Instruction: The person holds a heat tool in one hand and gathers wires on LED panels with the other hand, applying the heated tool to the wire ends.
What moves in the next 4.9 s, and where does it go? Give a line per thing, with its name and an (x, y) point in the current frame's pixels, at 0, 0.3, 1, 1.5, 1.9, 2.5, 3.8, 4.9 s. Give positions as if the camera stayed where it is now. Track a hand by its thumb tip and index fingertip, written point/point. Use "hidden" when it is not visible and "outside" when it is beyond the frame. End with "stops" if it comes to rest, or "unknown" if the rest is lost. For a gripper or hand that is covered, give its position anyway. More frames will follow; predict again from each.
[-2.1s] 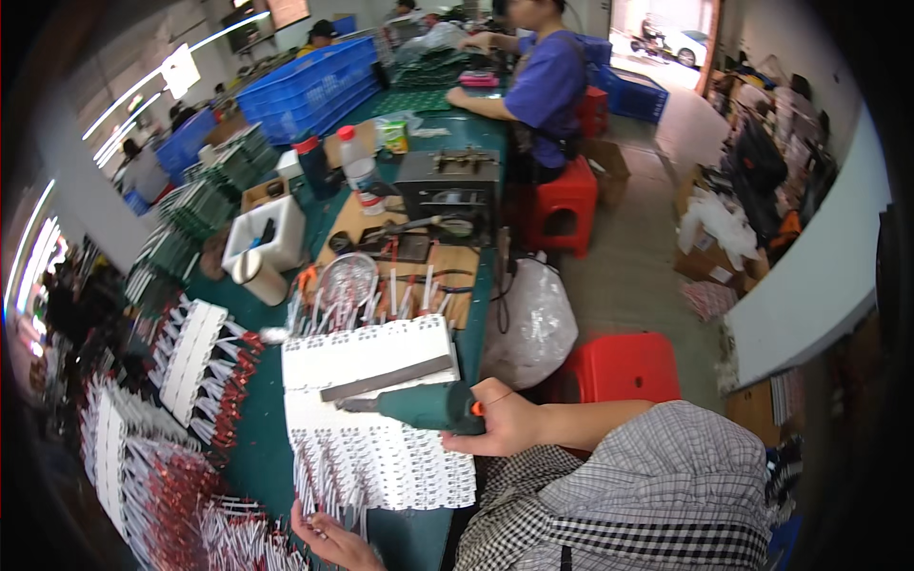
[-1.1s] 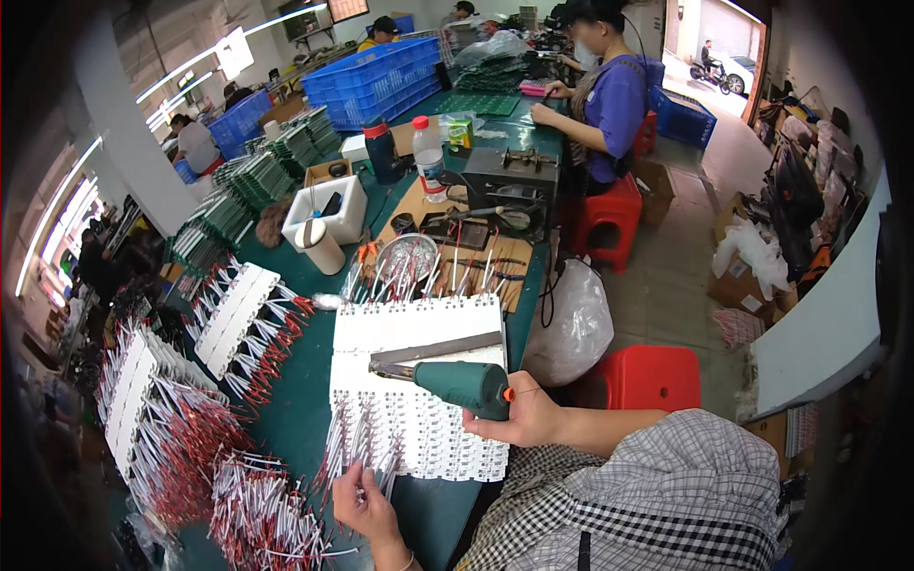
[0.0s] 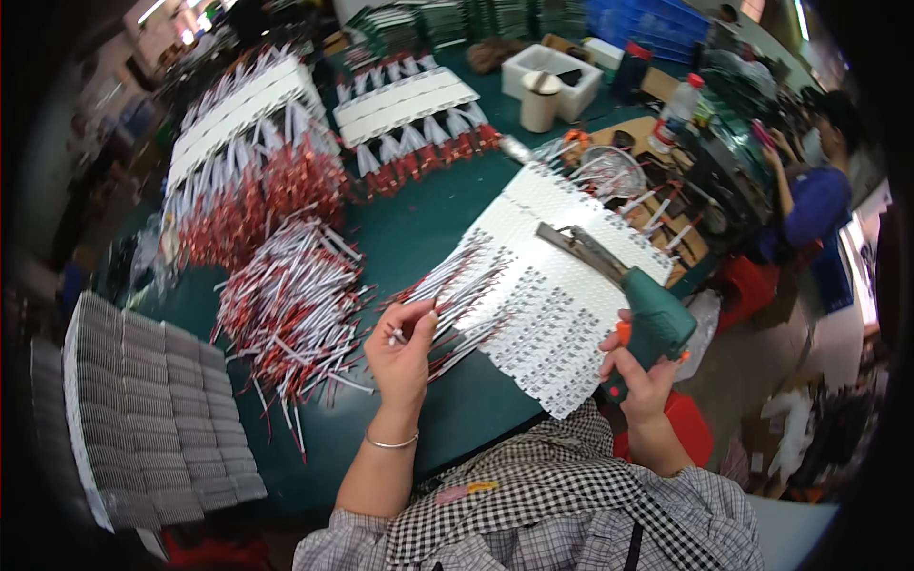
green soldering gun: (650, 305) (624, 296) (577, 307) (575, 312) (595, 312) (610, 321) (634, 305) (601, 339)
small bunch of red-and-white wires: (401, 334) (390, 344) (516, 389) (522, 394) (534, 394) (558, 385) (502, 358) (490, 328)
left hand: (430, 316)/(427, 307) (425, 325)/(419, 310) (528, 382)/(531, 370) (509, 395)/(531, 371) (527, 396)/(544, 369) (543, 394)/(561, 366) (494, 354)/(516, 338) (483, 328)/(502, 307)
right hand: (618, 351)/(626, 313) (591, 350)/(601, 304) (547, 369)/(558, 320) (548, 372)/(555, 327) (561, 366)/(572, 323) (576, 369)/(587, 326) (607, 352)/(614, 312) (590, 383)/(596, 356)

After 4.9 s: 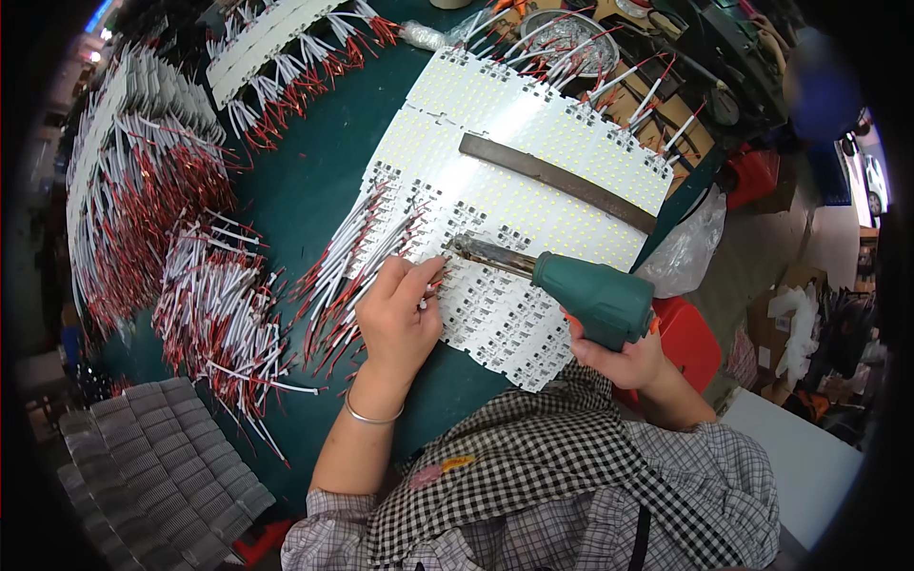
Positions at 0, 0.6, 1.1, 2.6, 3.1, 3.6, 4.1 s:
green soldering gun: (583, 288) (578, 284) (595, 264) (586, 299) (583, 310) (611, 278) (625, 274)
small bunch of red-and-white wires: (430, 290) (429, 294) (424, 291) (438, 292) (438, 294) (429, 300) (415, 274)
left hand: (422, 289)/(438, 260) (427, 280)/(439, 263) (421, 281)/(430, 267) (423, 285)/(444, 266) (425, 291)/(444, 266) (437, 288)/(444, 271) (400, 274)/(427, 222)
right hand: (571, 350)/(577, 315) (570, 346)/(571, 313) (586, 331)/(580, 288) (573, 363)/(580, 335) (568, 362)/(574, 329) (592, 349)/(593, 307) (601, 344)/(603, 302)

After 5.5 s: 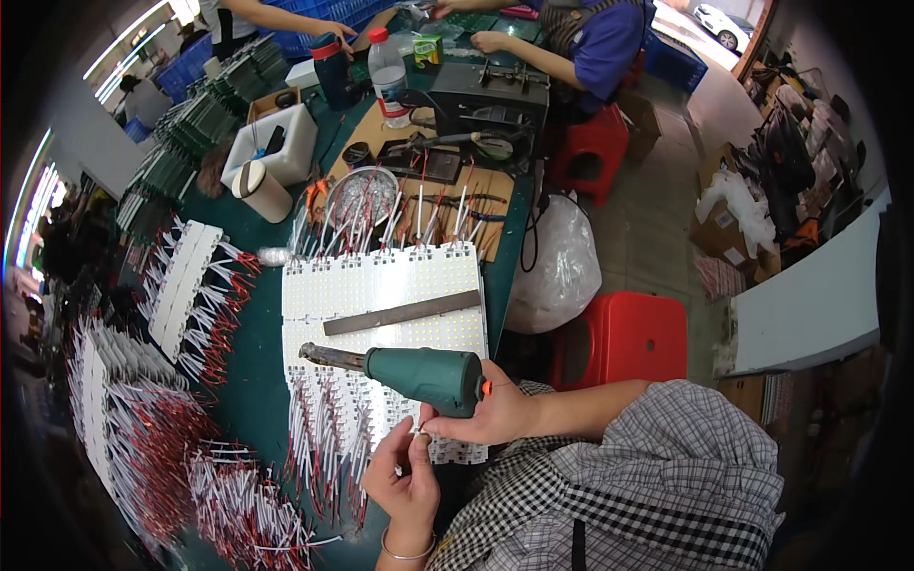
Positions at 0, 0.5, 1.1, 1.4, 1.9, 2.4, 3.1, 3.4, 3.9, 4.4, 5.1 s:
green soldering gun: (416, 374) (418, 371) (422, 382) (423, 390) (441, 345) (467, 345) (459, 370) (454, 370) (462, 355) (479, 358) (474, 377)
small bunch of red-and-white wires: (410, 451) (416, 460) (417, 458) (413, 471) (390, 470) (375, 449) (360, 425) (361, 425) (363, 426) (359, 427) (369, 427)
left hand: (416, 436)/(411, 427) (420, 440)/(412, 431) (427, 439)/(419, 436) (419, 441)/(413, 437) (403, 437)/(396, 431) (370, 433)/(370, 419) (359, 412)/(355, 402) (360, 412)/(356, 401) (361, 415)/(357, 402) (363, 411)/(360, 399) (368, 411)/(363, 400)
right hand: (429, 429)/(428, 416) (431, 429)/(424, 411) (435, 433)/(429, 414) (436, 435)/(429, 417) (439, 411)/(432, 390) (473, 409)/(463, 382) (477, 419)/(471, 394) (473, 420)/(467, 391) (478, 413)/(465, 385) (494, 412)/(480, 380) (490, 420)/(480, 399)

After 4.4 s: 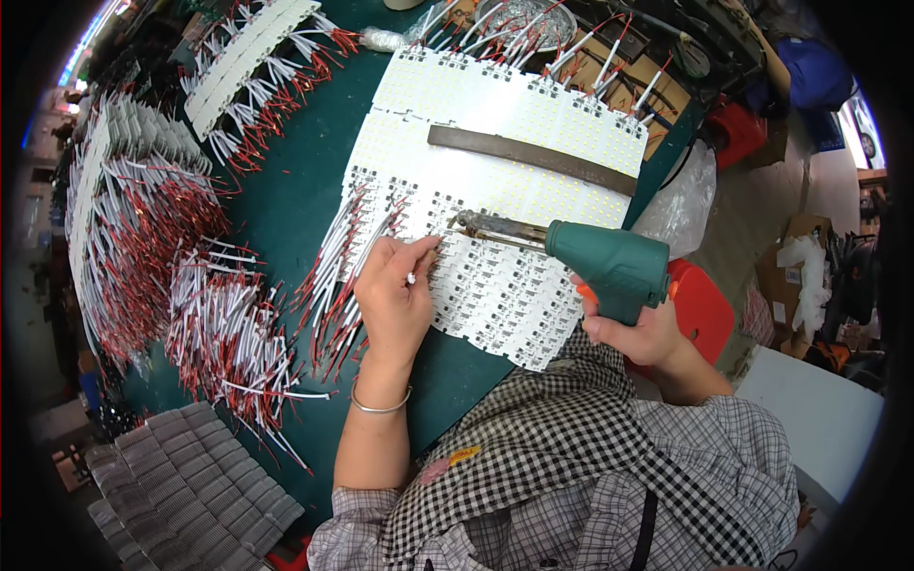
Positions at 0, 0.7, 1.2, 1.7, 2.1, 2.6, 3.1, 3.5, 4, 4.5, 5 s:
green soldering gun: (600, 256) (580, 273) (619, 239) (625, 233) (615, 232) (596, 234) (575, 236) (584, 236) (595, 242) (575, 241) (561, 242)
small bunch of red-and-white wires: (414, 273) (426, 278) (428, 276) (417, 240) (426, 244) (427, 245) (424, 247) (431, 248) (433, 240) stops
left hand: (426, 256)/(431, 239) (432, 256)/(435, 242) (415, 273)/(425, 246) (412, 241)/(416, 218) (415, 243)/(420, 222) (412, 243)/(421, 229) (412, 243)/(416, 239) (421, 246)/(425, 241) (419, 243)/(427, 233) stops
right hand: (586, 325)/(588, 281) (570, 330)/(575, 302) (597, 313)/(591, 259) (604, 309)/(600, 254) (596, 306)/(589, 253) (583, 305)/(575, 251) (568, 310)/(569, 274) (574, 311)/(574, 273) (584, 315)/(582, 274) (568, 312)/(567, 281) (557, 308)/(560, 289)

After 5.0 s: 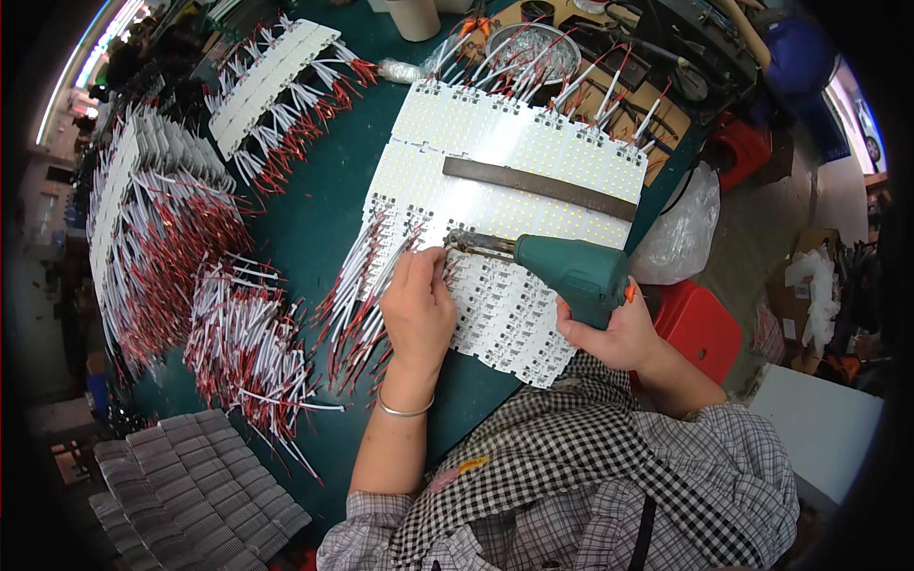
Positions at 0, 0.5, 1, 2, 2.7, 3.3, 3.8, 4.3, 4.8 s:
green soldering gun: (566, 266) (591, 255) (598, 270) (616, 259) (656, 232) (653, 233) (650, 235) (633, 239) (643, 231)
handful of red-and-white wires: hidden hidden hidden hidden hidden hidden (273, 386) (279, 370) (252, 362)
right hand: (561, 327)/(564, 310) (580, 325)/(580, 290) (588, 335)/(589, 304) (598, 326)/(591, 277) (633, 304)/(630, 250) (625, 309)/(620, 252) (617, 313)/(615, 255) (608, 307)/(614, 250) (618, 303)/(623, 247)

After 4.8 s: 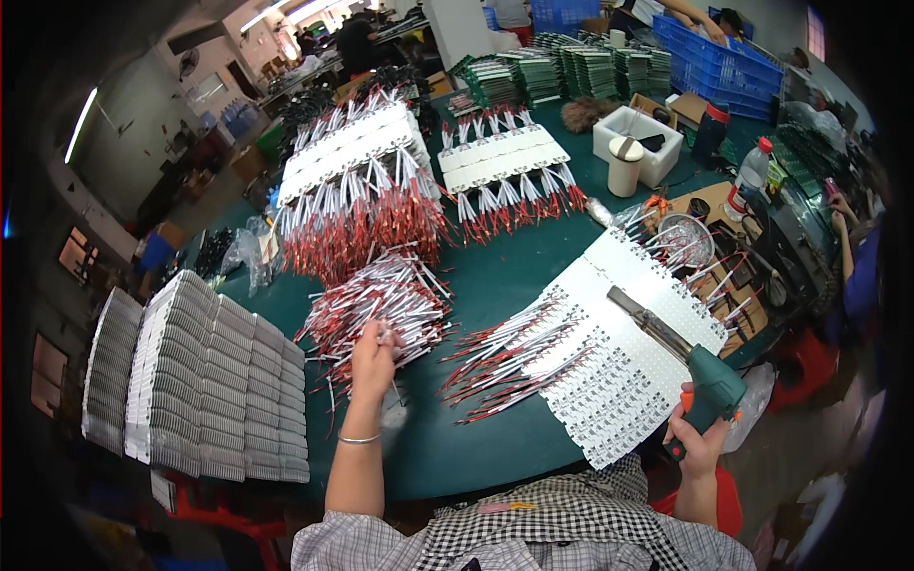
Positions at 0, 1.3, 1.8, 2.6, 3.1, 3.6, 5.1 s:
green soldering gun: (710, 375) (738, 353) (729, 344) (755, 335) (736, 330) (694, 312) (656, 318)
handful of red-and-white wires: (384, 335) (393, 322) (409, 343) (573, 338) (578, 311) (604, 357) (608, 368)
left hand: (388, 334)/(391, 334) (403, 308)/(401, 300) (420, 325)/(416, 317) (608, 335)/(595, 318) (597, 312)/(602, 308) (615, 357)/(629, 362) (617, 386)/(633, 349)
right hand: (677, 418)/(693, 385) (701, 393)/(714, 361) (694, 390)/(707, 358) (707, 374)/(723, 342) (687, 373)/(709, 334) (644, 359)/(667, 317) (618, 360)/(630, 343)

